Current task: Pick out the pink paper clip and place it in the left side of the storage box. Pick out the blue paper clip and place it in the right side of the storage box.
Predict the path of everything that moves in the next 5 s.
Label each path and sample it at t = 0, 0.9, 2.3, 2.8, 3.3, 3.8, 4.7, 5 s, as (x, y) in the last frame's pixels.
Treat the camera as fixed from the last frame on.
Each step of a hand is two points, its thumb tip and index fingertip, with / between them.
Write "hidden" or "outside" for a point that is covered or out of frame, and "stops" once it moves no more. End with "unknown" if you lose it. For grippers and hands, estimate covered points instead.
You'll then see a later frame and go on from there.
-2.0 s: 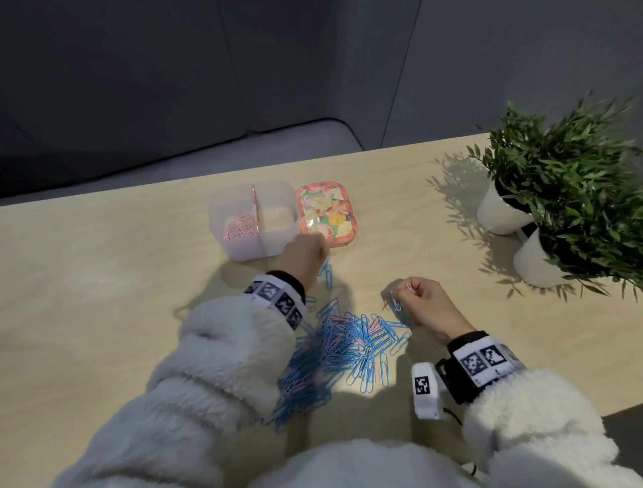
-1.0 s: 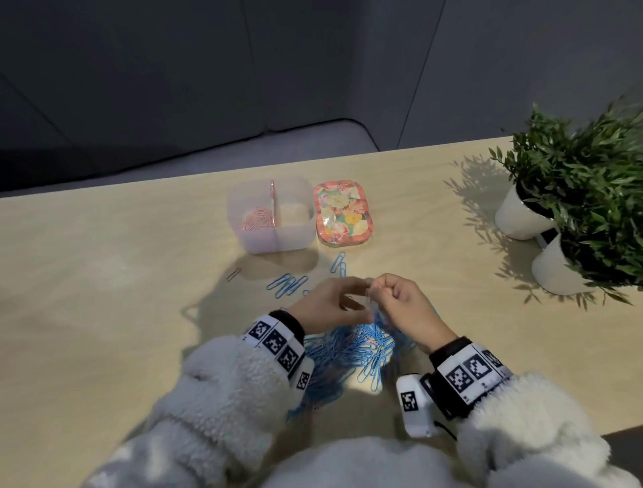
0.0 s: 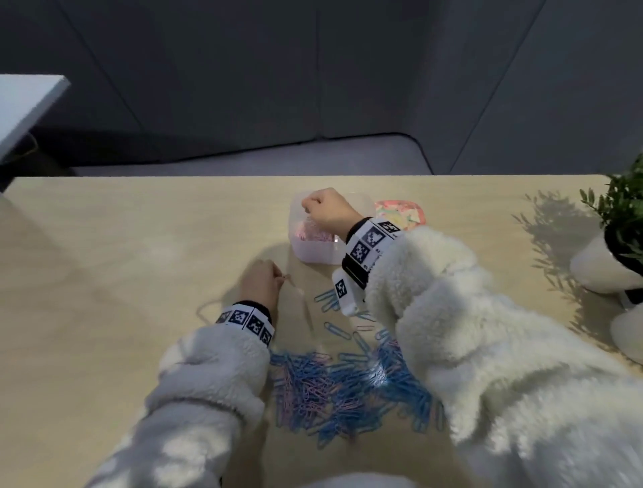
left hand: (279, 276)/(277, 277) (294, 244)/(296, 233) (402, 340)/(402, 332) (391, 314)/(389, 313) (365, 306)/(362, 313) (367, 316)/(361, 311) (410, 315)/(400, 328) (415, 344)/(411, 334)
right hand: (315, 209)/(310, 227) (487, 330)/(472, 331) (456, 338)/(459, 341) (451, 330)/(447, 340) (418, 336)/(419, 345) (465, 335)/(455, 340) (444, 348)/(444, 351) (478, 345)/(480, 358)

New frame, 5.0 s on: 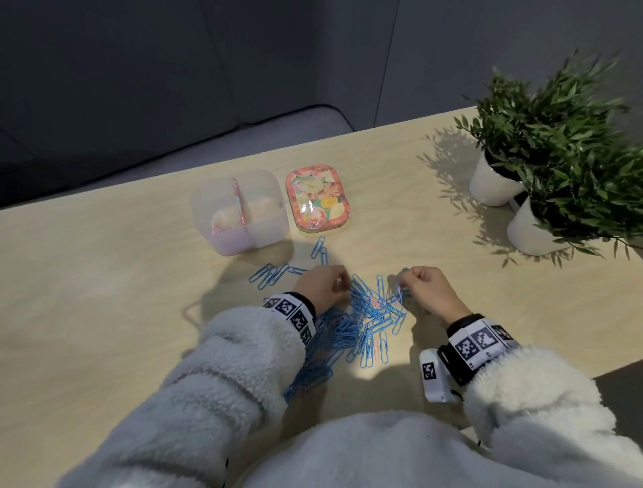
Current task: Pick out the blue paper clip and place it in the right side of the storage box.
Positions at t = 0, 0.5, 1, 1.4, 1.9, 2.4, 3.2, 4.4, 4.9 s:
small bunch of pink paper clips: hidden hidden hidden (404, 280) (403, 279) (401, 279) hidden (293, 217) hidden
left hand: (350, 293)/(346, 286) (333, 266)/(330, 268) (348, 291)/(346, 290) (344, 276)/(350, 275) (369, 287)/(365, 287) (363, 316)/(366, 313) (363, 306)/(359, 304) (221, 200)/(218, 205) (210, 261)/(222, 256)
right hand: (403, 278)/(404, 288) (410, 267)/(401, 274) (372, 299)/(371, 301) (404, 273)/(402, 275) (383, 279)/(387, 285) (409, 274)/(404, 272) (414, 274)/(415, 280) (300, 221)/(289, 212) (217, 185)/(212, 193)

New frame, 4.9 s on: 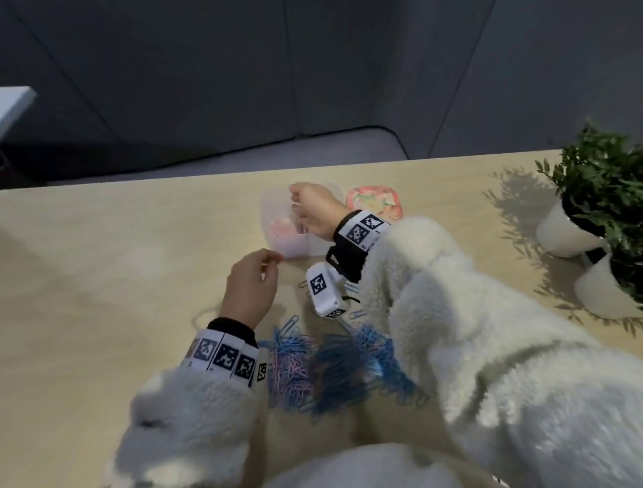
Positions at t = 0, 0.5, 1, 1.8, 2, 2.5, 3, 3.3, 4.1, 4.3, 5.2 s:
left hand: (272, 262)/(282, 258) (360, 340)/(361, 331) (361, 330)/(365, 318) (402, 338)/(400, 332) (399, 337)/(401, 330) (400, 339)/(395, 336) (394, 315)/(395, 313) (388, 307)/(390, 305) (397, 307)/(393, 315) (402, 315)/(400, 316) (388, 322)/(378, 341)
right hand: (292, 192)/(283, 198) (423, 320)/(419, 327) (418, 331)/(419, 332) (425, 372)/(422, 371) (426, 370)/(421, 372) (454, 328)/(452, 331) (492, 321)/(479, 306) (450, 339)/(440, 334) (450, 339)/(452, 340) (452, 335)/(453, 339) (409, 393)/(405, 376)

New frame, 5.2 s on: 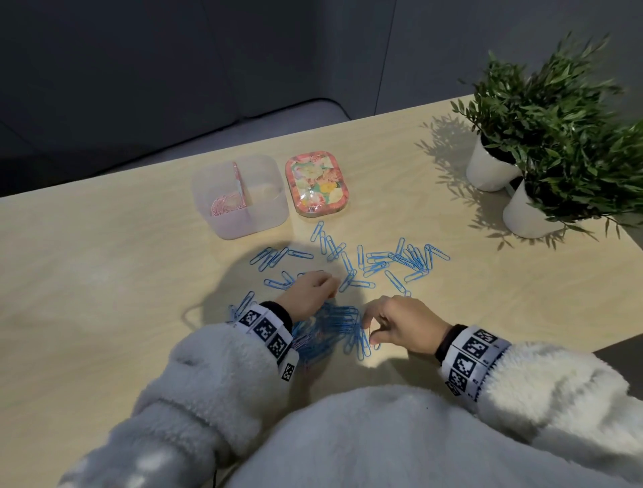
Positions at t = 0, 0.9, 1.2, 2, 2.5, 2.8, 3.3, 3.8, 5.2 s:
left hand: (338, 278)/(329, 296) (324, 306)/(320, 303) (308, 319)/(305, 316) (314, 319)/(331, 320) (316, 331)/(323, 337) (314, 324)/(319, 328) (318, 318)/(317, 314) (322, 310)/(318, 312) (307, 278)/(298, 279)
right hand: (368, 339)/(363, 325) (344, 337)/(347, 322) (390, 295)/(390, 301) (353, 296)/(349, 294) (320, 285)/(321, 281) (344, 273)/(348, 274) (327, 284)/(326, 282) (360, 258)/(358, 255) (320, 285)/(324, 290)

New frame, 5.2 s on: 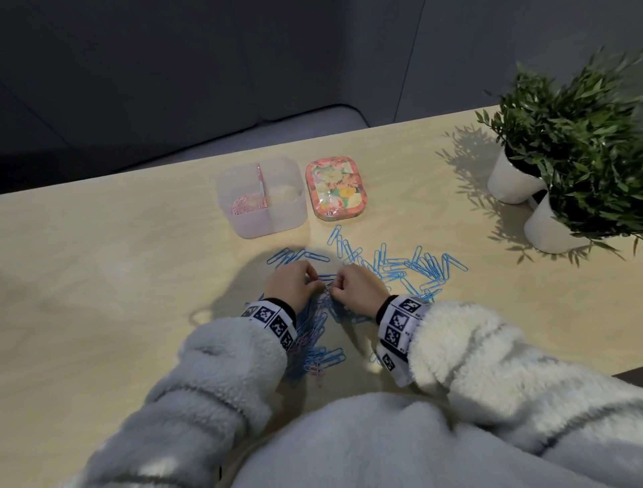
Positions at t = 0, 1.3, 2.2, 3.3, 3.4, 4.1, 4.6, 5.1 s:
bunch of pink paper clips: hidden (374, 270) (366, 269) (367, 271) (368, 270) (402, 245) (332, 272) hidden
left hand: (322, 281)/(313, 281) (342, 286)/(339, 296) (328, 267)/(329, 283) (334, 265)/(336, 276) (331, 263)/(333, 278) (389, 276)/(389, 267) (310, 282)/(308, 284) (313, 273)/(311, 283)
right hand: (335, 288)/(339, 294) (357, 280)/(356, 272) (363, 269)/(359, 274) (365, 273)/(361, 271) (375, 268)/(364, 264) (409, 236)/(406, 241) (332, 267)/(337, 271) (352, 256)/(352, 265)

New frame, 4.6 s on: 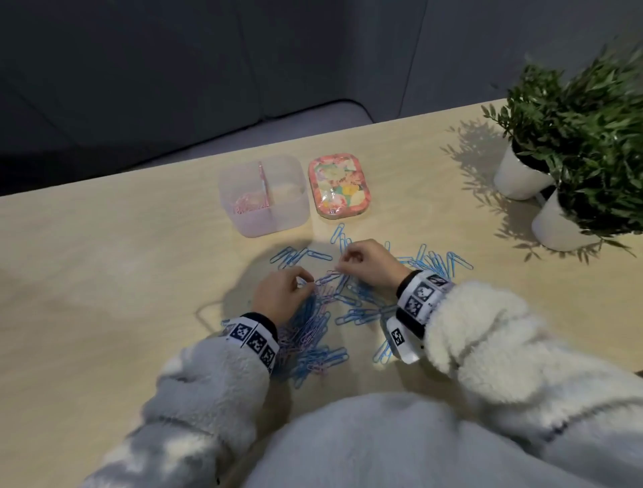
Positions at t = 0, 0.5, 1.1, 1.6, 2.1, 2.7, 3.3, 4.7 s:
bunch of pink paper clips: (335, 271) hidden hidden hidden hidden hidden (274, 181) (246, 205)
small bunch of pink paper clips: hidden hidden hidden hidden hidden (282, 298) (256, 287) (286, 310)
left hand: (313, 281)/(310, 283) (316, 272)/(313, 282) (315, 270)/(313, 270) (331, 284)/(320, 284) (297, 262)/(301, 273) (286, 281)/(290, 283) (257, 270)/(265, 269) (285, 313)/(285, 309)
right hand: (335, 266)/(340, 270) (355, 254)/(356, 263) (345, 295)/(348, 291) (358, 298)/(357, 302) (328, 307)/(330, 301) (324, 290)/(319, 288) (269, 168)/(261, 168) (355, 273)/(351, 275)

